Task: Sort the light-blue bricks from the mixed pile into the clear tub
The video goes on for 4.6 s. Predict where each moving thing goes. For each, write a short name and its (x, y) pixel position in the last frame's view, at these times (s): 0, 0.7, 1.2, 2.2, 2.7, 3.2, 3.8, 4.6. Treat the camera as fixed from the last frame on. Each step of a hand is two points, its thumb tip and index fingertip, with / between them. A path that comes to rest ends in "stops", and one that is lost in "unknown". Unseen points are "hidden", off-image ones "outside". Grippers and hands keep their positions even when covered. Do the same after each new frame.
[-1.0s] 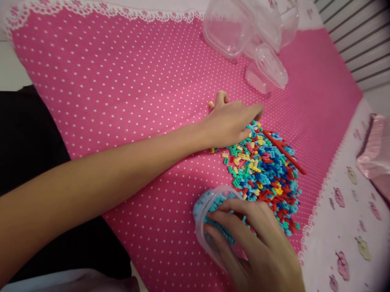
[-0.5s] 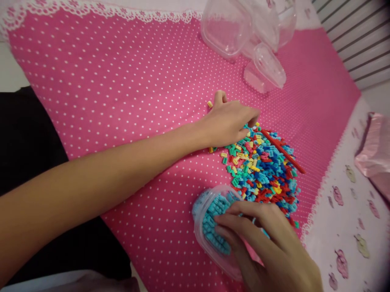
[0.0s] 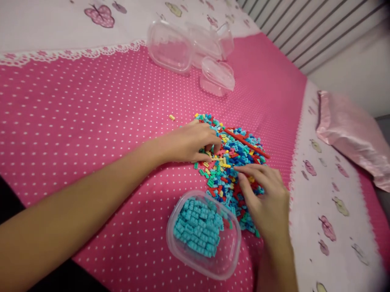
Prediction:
small light-blue brick: hidden hidden hidden (240, 172) (186, 227) (187, 228) hidden hidden
left hand: (213, 161)/(214, 157) (216, 170)/(213, 171) (220, 172)/(219, 171) (251, 177)/(233, 171) (244, 153)/(234, 164) (246, 161)/(235, 165) (238, 158)/(228, 161) (235, 157)/(225, 161)
right hand: (238, 174)/(235, 169) (228, 174)/(226, 172) (222, 178)/(222, 174) (238, 180)/(238, 176) (195, 228)/(189, 228) (196, 227)/(190, 224) (232, 213)/(224, 207) (226, 183)/(220, 182)

